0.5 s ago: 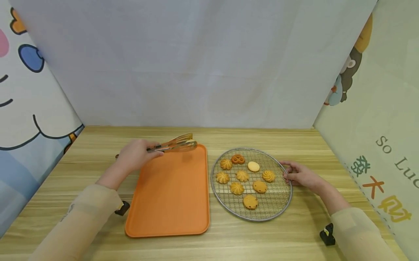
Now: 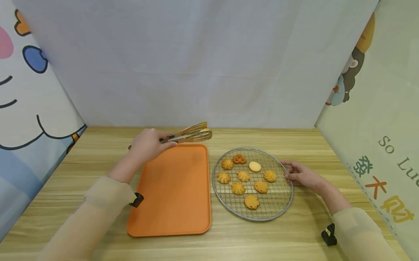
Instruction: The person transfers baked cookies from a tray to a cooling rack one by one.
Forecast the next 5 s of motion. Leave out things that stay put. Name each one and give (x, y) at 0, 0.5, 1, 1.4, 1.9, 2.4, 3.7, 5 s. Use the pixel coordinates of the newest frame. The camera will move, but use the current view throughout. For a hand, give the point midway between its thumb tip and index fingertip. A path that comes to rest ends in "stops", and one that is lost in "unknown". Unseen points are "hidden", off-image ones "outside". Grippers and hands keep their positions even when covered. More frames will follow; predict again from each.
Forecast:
metal tongs: (180, 137) (203, 132) (225, 135) (238, 141) (246, 149) (249, 154) (250, 157) (231, 143)
small yellow swirl cookie: (205, 130) (229, 126) (249, 130) (261, 138) (267, 148) (268, 156) (268, 164) (267, 164)
left hand: (176, 140) (198, 134) (216, 136) (227, 142) (235, 149) (239, 154) (240, 157) (224, 144)

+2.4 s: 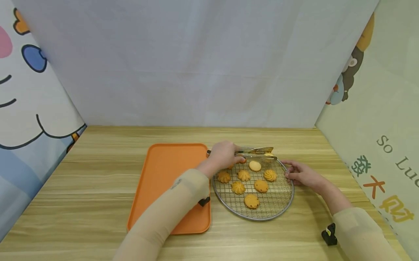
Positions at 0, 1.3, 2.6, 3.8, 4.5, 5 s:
metal tongs: (250, 154) (251, 157) (232, 142) (186, 129) (143, 134) (131, 141)
left hand: (240, 153) (241, 157) (225, 144) (180, 133) (144, 140) (131, 145)

